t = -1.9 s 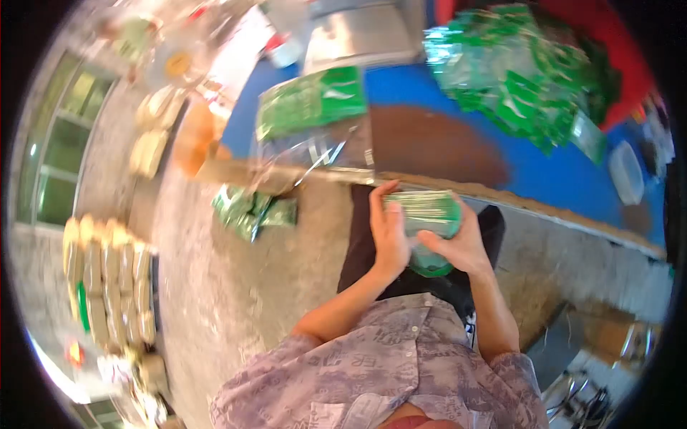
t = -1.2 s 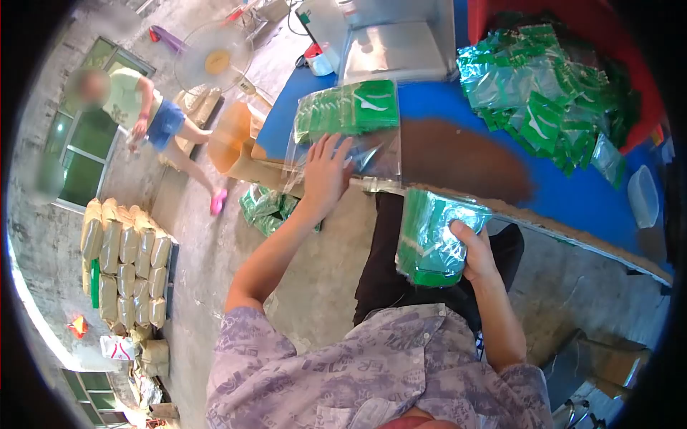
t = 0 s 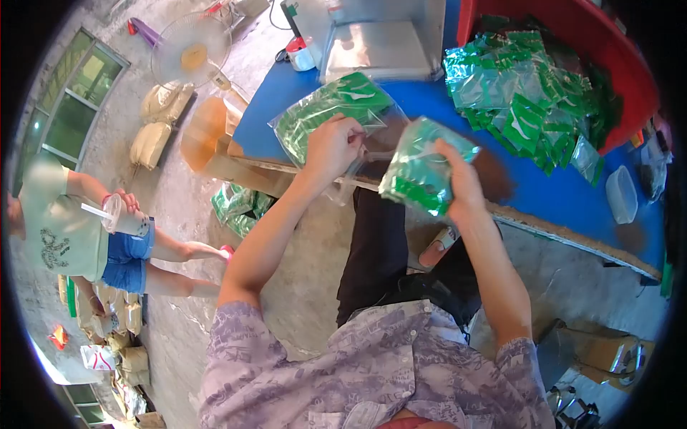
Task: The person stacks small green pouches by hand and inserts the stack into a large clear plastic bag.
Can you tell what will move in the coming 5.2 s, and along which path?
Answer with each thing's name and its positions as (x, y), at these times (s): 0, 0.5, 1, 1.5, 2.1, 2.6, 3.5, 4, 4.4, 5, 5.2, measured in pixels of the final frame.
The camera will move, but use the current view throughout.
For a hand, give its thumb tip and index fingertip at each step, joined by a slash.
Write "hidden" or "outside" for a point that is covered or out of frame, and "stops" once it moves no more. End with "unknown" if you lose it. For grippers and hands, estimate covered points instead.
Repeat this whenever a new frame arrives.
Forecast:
stack of small green pouches: (423, 166) (384, 179) (375, 173) (379, 155) (397, 125) (362, 149) (385, 160) (392, 151) (390, 149) (397, 149) hidden
large clear plastic bag of pouches: (337, 129) (346, 125) (345, 122) (352, 130) (378, 144) (382, 148) (393, 166) (399, 154) stops
left hand: (360, 137)/(360, 131) (355, 135)/(354, 133) (367, 125)/(365, 122) (385, 114)/(386, 111) (412, 121)/(405, 103) (334, 116)/(337, 113) (369, 106)/(371, 111) (398, 98)/(393, 97) (382, 115)/(381, 101) (359, 125)/(357, 122) (364, 119)/(360, 119)
right hand: (440, 144)/(430, 145) (394, 154)/(386, 158) (379, 135)/(373, 137) (350, 112)/(346, 116) (420, 114)/(394, 116) (380, 111)/(354, 110) (418, 131)/(423, 135) (429, 117)/(430, 135) (406, 140)/(402, 165) (416, 137)/(411, 142) (387, 168)/(389, 181)

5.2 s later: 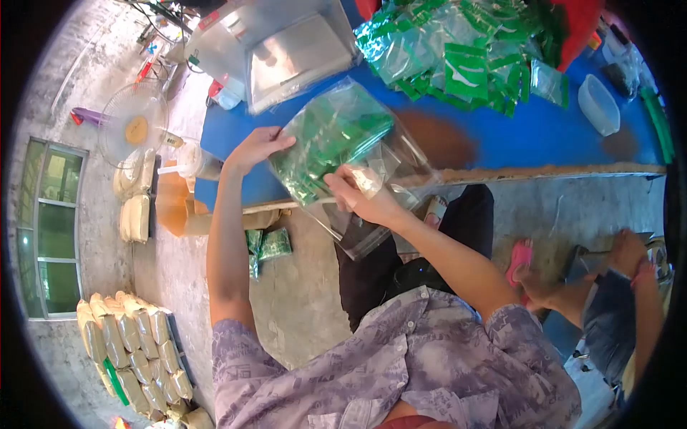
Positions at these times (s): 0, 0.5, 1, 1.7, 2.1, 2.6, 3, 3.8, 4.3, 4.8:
large clear plastic bag of pouches: (346, 159) (347, 156) (354, 154) (350, 158) (350, 158) (350, 158) (355, 160) (261, 164) stops
plastic drink cup with straw: (199, 162) (199, 162) (199, 162) (196, 153) (198, 115) (203, 107) stops
left hand: (294, 138)/(293, 138) (359, 153)/(351, 117) (329, 137)/(302, 113) (214, 152)/(195, 157) (214, 112)/(193, 123) (217, 115)/(205, 114) (384, 146)/(361, 104) (287, 160)/(281, 129) (429, 213)/(437, 214) (442, 221)/(451, 219)
right hand: (328, 183)/(336, 193) (351, 228)/(349, 227) (337, 273)/(333, 266) (416, 257)/(411, 254) (427, 261)/(424, 259) (431, 281)/(420, 265) (419, 49)/(430, 14) (417, 98)/(443, 70) (469, 192)/(463, 167) (463, 142)/(478, 134)

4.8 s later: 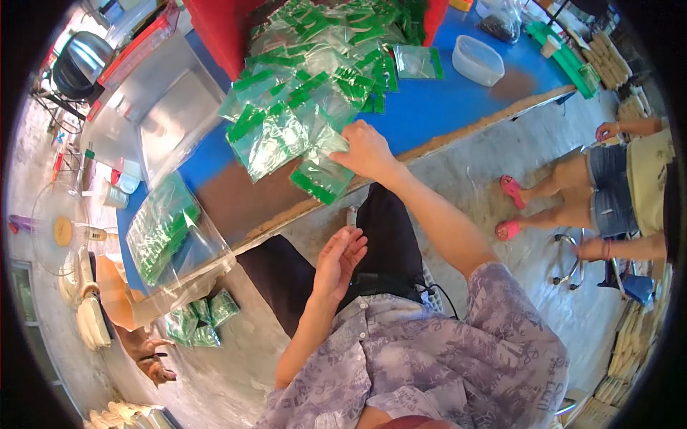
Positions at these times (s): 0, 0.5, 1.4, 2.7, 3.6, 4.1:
stack of small green pouches: (324, 172) (267, 220) (273, 223) (276, 246) (257, 247) (262, 238)
left hand: (341, 233)/(352, 228) (279, 228)/(279, 218) (285, 239)/(281, 231) (292, 257)/(285, 242) (275, 266)/(268, 247) (279, 260)/(265, 245)
right hand: (337, 152)/(350, 139) (298, 200)/(298, 195) (315, 171)/(305, 147) (316, 204)/(297, 183) (295, 199)/(294, 194) (292, 181)/(287, 147)

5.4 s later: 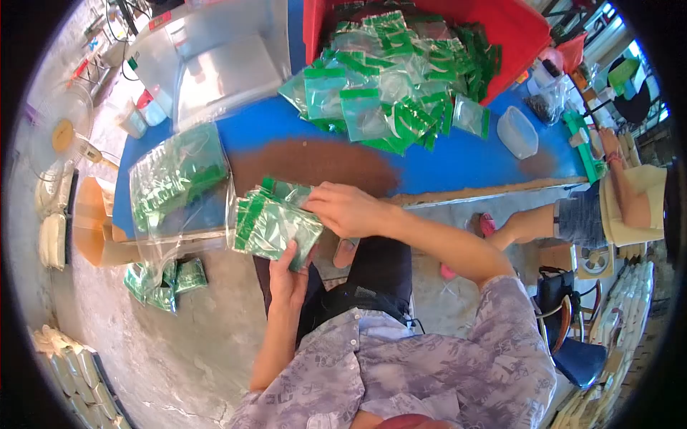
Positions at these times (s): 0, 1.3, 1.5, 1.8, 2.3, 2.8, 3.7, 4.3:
stack of small green pouches: (276, 225) (303, 220) (287, 225) (286, 242) (297, 228) (267, 231) (268, 223) (297, 225)
left hand: (293, 242)/(288, 227) (309, 249)/(309, 226) (289, 254)/(283, 230) (286, 273)/(279, 247) (300, 255)/(295, 232) (274, 258)/(266, 235) (275, 251)/(267, 231) (301, 256)/(298, 233)
right hand: (322, 216)/(311, 205) (340, 205)/(331, 216) (331, 105)/(335, 93) (318, 141)/(323, 107) (348, 219)/(349, 187) (311, 209)/(306, 188) (311, 225)/(295, 206) (342, 227)/(329, 209)

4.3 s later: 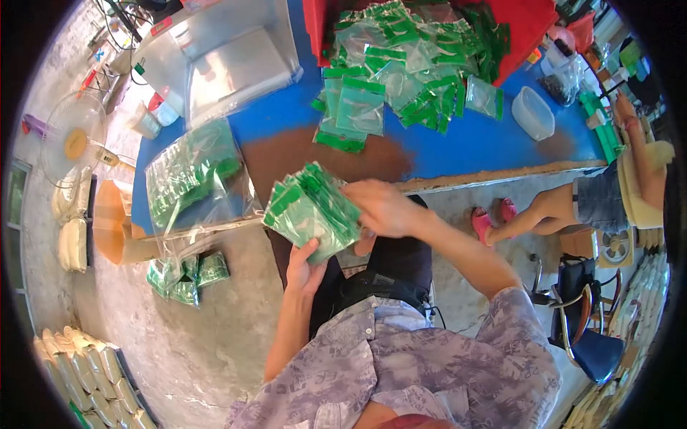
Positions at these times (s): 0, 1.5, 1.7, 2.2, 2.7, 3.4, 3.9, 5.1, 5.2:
stack of small green pouches: (311, 212) (308, 210) (311, 210) (287, 231) (301, 211) (305, 217) (310, 208) (309, 199) (315, 195)
small green and clear pouch: hidden (342, 145) (338, 145) (325, 164) hidden hidden hidden hidden hidden
left hand: (315, 243)/(313, 220) (312, 244)/(311, 221) (313, 240)/(314, 220) (295, 271)/(293, 242) (304, 246)/(298, 222) (302, 256)/(315, 225) (306, 245)/(306, 221) (304, 248)/(305, 221) (301, 241)/(303, 211)
right hand: (356, 213)/(342, 195) (351, 199)/(331, 179) (366, 160)/(350, 145) (340, 167)/(340, 152) (325, 186)/(309, 172) (343, 151)/(354, 132) (376, 131)/(385, 106) (363, 212)/(359, 203) (366, 201)/(361, 194)

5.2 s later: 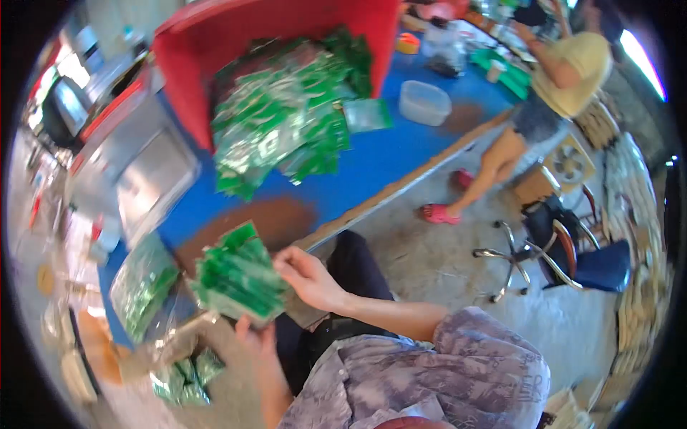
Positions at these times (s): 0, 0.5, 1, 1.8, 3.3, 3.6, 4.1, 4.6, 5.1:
stack of small green pouches: (238, 277) (203, 237) (198, 237) (198, 238) (197, 234) (197, 235) (199, 234) (193, 231) (228, 234)
left hand: (247, 318)/(242, 291) (217, 266)/(201, 252) (209, 269)/(200, 249) (207, 268)/(199, 252) (199, 269)/(192, 254) (198, 268)/(192, 255) (200, 269)/(194, 252) (219, 264)/(200, 244) (249, 265)/(199, 226)

